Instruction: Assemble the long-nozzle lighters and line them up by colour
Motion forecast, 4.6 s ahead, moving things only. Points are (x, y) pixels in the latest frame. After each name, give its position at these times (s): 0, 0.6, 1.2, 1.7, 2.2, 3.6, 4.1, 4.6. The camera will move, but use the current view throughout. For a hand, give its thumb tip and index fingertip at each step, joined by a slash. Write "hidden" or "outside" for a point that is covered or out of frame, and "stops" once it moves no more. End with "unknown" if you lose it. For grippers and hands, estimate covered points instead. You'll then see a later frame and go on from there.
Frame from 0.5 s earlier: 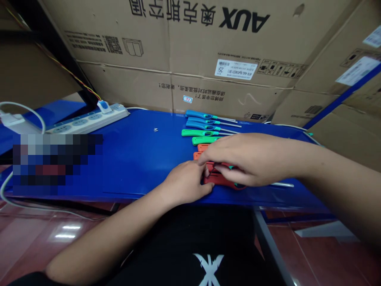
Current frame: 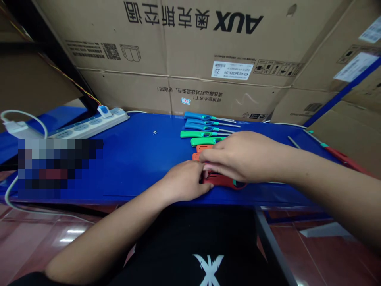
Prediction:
left hand: (210, 185)/(208, 177) (211, 187)/(207, 181) (213, 186)/(206, 181) (212, 188)/(206, 183) (209, 180)/(203, 179) (156, 127)/(151, 130) (223, 174)/(232, 153) (250, 184)/(251, 166)
right hand: (211, 170)/(205, 169) (219, 174)/(206, 167) (247, 169)/(235, 170) (264, 172)/(254, 174) (264, 173)/(255, 174) unknown

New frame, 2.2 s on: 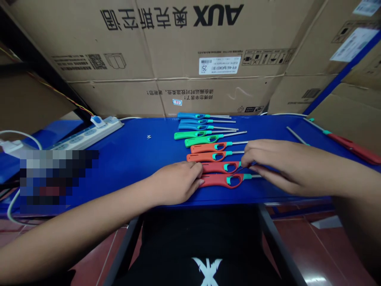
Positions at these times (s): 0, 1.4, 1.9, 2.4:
left hand: (203, 181)/(198, 180) (149, 132)/(144, 135) (215, 174)/(224, 151) (246, 182)/(248, 162)

